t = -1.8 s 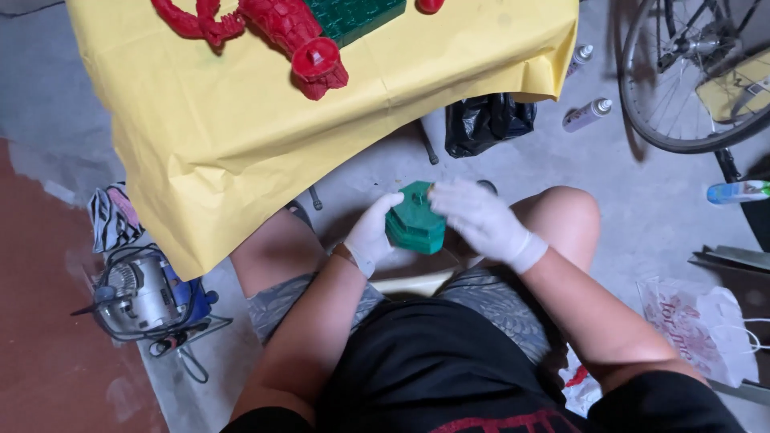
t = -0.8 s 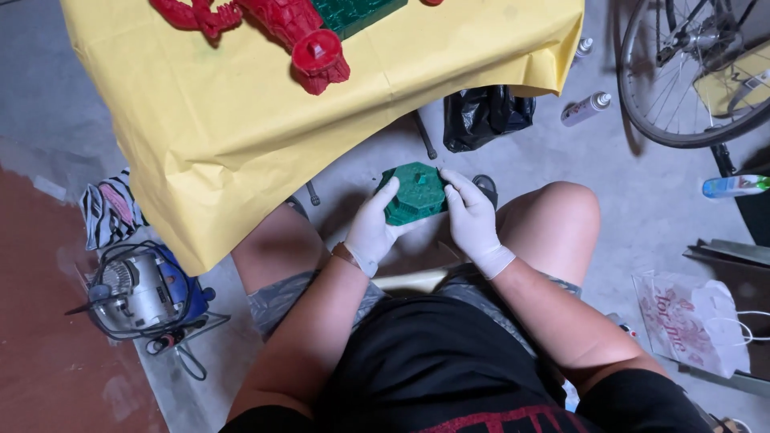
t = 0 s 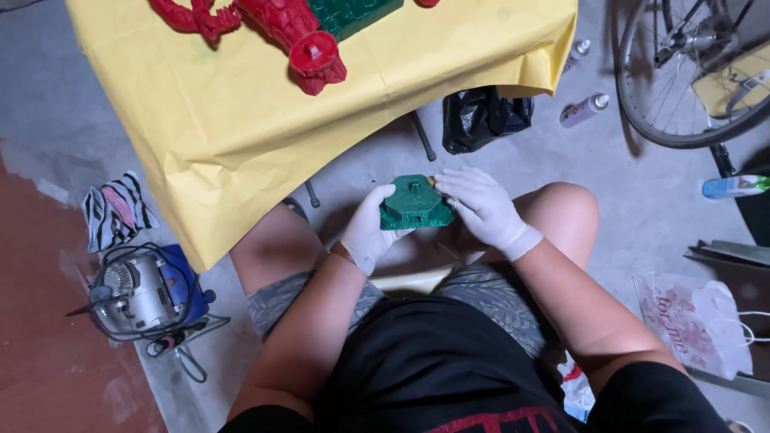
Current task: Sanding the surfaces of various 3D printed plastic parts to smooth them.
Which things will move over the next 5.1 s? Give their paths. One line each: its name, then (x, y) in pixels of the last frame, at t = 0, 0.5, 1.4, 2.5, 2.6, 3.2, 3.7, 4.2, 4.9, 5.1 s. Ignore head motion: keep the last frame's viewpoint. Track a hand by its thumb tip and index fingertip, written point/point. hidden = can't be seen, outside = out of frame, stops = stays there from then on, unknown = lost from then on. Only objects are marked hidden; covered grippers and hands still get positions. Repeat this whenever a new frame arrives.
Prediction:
green octagonal printed base: (415, 203) (415, 199) (412, 189) (395, 173) (389, 170) (421, 175) (422, 179) (413, 179) (424, 205) (412, 208)
small folded sandpaper piece: (434, 182) (456, 165) (480, 168) (428, 186) (424, 187) (450, 163) (441, 157) (423, 170) (418, 181) (416, 185)
left hand: (397, 183)/(402, 190) (394, 180)/(398, 188) (400, 168)/(407, 169) (389, 175)/(375, 163) (383, 170)/(368, 160) (436, 195)/(411, 156) (431, 204)/(411, 162) (431, 201)/(414, 165) (424, 192)/(411, 167) (415, 173)/(409, 167)
right hand: (446, 199)/(437, 186) (469, 177)/(458, 164) (497, 176)/(486, 165) (432, 171)/(428, 152) (434, 196)/(427, 182) (456, 169)/(448, 152) (449, 174)/(443, 155) (430, 204)/(417, 184) (437, 184)/(427, 173) (428, 211)/(415, 197)

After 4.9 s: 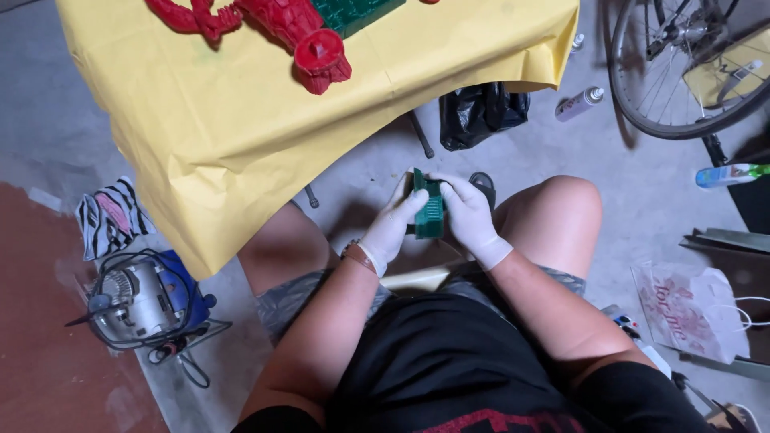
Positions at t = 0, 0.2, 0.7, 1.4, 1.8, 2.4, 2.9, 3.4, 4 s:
green octagonal printed base: (427, 204) (415, 208) (407, 215) (389, 188) (385, 175) (387, 170) (411, 172) (398, 178) (395, 173)
small folded sandpaper piece: (421, 181) (420, 184) (409, 195) (408, 179) (399, 167) (412, 154) (438, 149) hidden hidden
left hand: (428, 191)/(413, 166) (418, 173)/(411, 167) (407, 168)/(425, 185) (360, 162)/(393, 171) (362, 169)/(381, 174) (354, 164)/(381, 162) (419, 186)/(389, 174) (399, 176)/(378, 168) (395, 170)/(385, 166)
right hand: (439, 184)/(430, 173) (432, 210)/(419, 197) (432, 223)/(411, 209) (421, 213)/(408, 188) (402, 206)/(391, 183) (414, 190)/(406, 165) (447, 174)/(440, 154) (438, 183)/(428, 164) (432, 187)/(426, 166)

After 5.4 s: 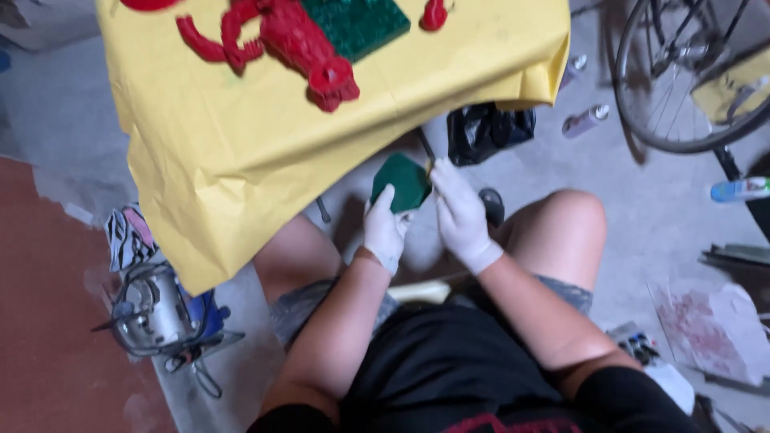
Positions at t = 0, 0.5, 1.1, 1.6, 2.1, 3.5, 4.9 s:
green octagonal printed base: (401, 184) (410, 188) (404, 185) (402, 185) (424, 183) (401, 100) (414, 109)
small folded sandpaper piece: (430, 168) (426, 168) (410, 191) (411, 177) (440, 152) (443, 58) (465, 17)
left hand: (394, 180)/(388, 188) (403, 183)/(400, 194) (401, 181)/(400, 191) (399, 184)/(400, 193) (422, 177)/(416, 182) (411, 133)/(392, 92) (404, 115)/(389, 87)
right hand: (441, 192)/(431, 172) (440, 194)/(427, 175) (433, 229)/(403, 205) (429, 207)/(403, 187) (456, 171)/(445, 151) (464, 113)/(444, 74) (475, 98)/(460, 44)

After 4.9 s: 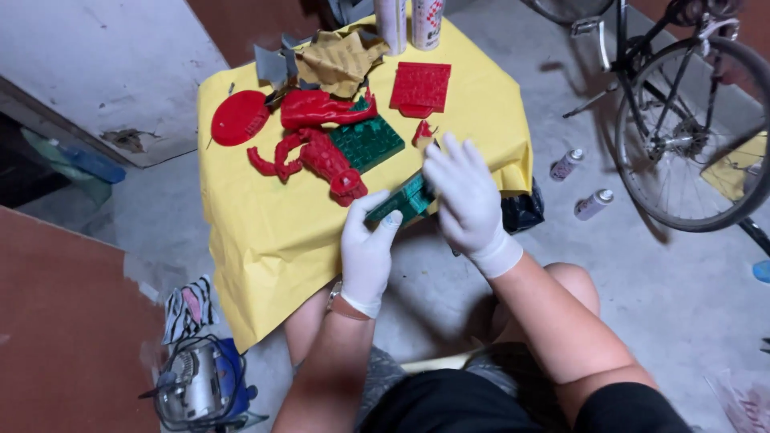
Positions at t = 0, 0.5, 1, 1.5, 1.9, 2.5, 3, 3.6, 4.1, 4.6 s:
green octagonal printed base: (403, 202) (400, 198) (411, 178) (421, 187) (435, 195) (416, 223) (421, 217) (434, 210) (428, 216) (423, 221)
small folded sandpaper piece: (426, 146) (401, 179) (406, 175) (466, 147) (453, 140) (417, 179) (424, 169) (463, 163) (438, 178) (422, 183)
left hand: (396, 206)/(385, 188) (402, 207)/(389, 191) (408, 204)/(394, 188) (422, 201)/(403, 182) (446, 230)/(421, 195) (433, 236)/(416, 215) (437, 234)/(410, 212) (448, 235)/(418, 209) (443, 236)/(418, 214) (439, 238)/(416, 214)
right hand: (442, 194)/(423, 161) (417, 221)/(396, 199) (423, 222)/(395, 203) (486, 170)/(476, 141) (476, 155)/(471, 136) (434, 219)/(414, 192) (447, 200)/(426, 176) (468, 163)/(457, 146) (453, 199)/(436, 176) (450, 216)/(425, 194)

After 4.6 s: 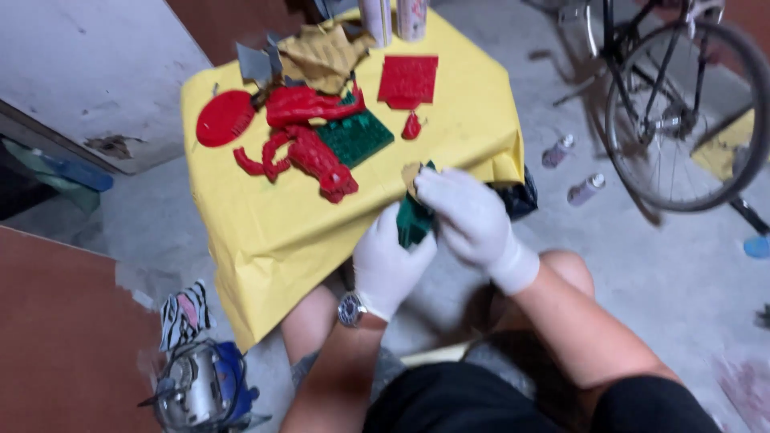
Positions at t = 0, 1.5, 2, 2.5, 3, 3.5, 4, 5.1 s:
green octagonal printed base: (415, 216) (432, 219) (445, 219) (434, 230) (427, 243) (424, 241) (436, 226) (420, 234)
small folded sandpaper piece: (413, 178) (469, 168) (496, 167) (452, 190) (426, 214) (417, 223) (458, 187) (418, 198)
left hand: (433, 233)/(408, 209) (438, 252)/(415, 220) (441, 252)/(425, 212) (439, 248)/(424, 216) (441, 253)/(418, 235) (430, 251)/(410, 236) (453, 227)/(414, 193) (435, 245)/(413, 209)
right hand: (442, 210)/(416, 188) (485, 183)/(465, 164) (536, 181)/(523, 159) (462, 222)/(454, 201) (448, 244)/(426, 220) (456, 246)/(426, 224) (466, 188)/(459, 183) (438, 224)/(420, 205)

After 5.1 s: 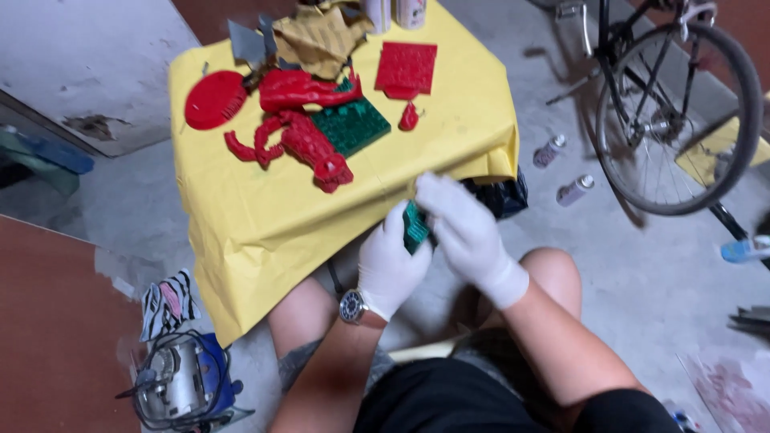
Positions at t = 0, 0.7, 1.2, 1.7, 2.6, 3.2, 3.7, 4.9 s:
green octagonal printed base: (415, 226) (425, 245) (421, 251) (409, 241) (239, 214) (237, 190) stops
small folded sandpaper piece: (415, 189) (420, 207) (452, 231) (454, 217) (479, 227) (457, 232) (462, 230) (472, 240)
green square brick-pattern plate: (351, 125) (351, 125) (351, 125) (351, 125) (351, 125) (351, 125) (371, 114) (443, 195)
left hand: (430, 237)/(409, 201) (425, 242)/(420, 198) (414, 247)/(417, 208) (401, 233)/(395, 199) (226, 199)/(177, 187) (294, 145)/(290, 135) (345, 116)/(334, 128) (428, 223)/(414, 219)
right hand: (435, 216)/(417, 197) (442, 218)/(422, 212) (482, 238)/(464, 238) (476, 232)/(460, 218) (496, 221)/(490, 219) (468, 227)/(469, 222) (470, 224)/(468, 221) (487, 234)/(476, 230)

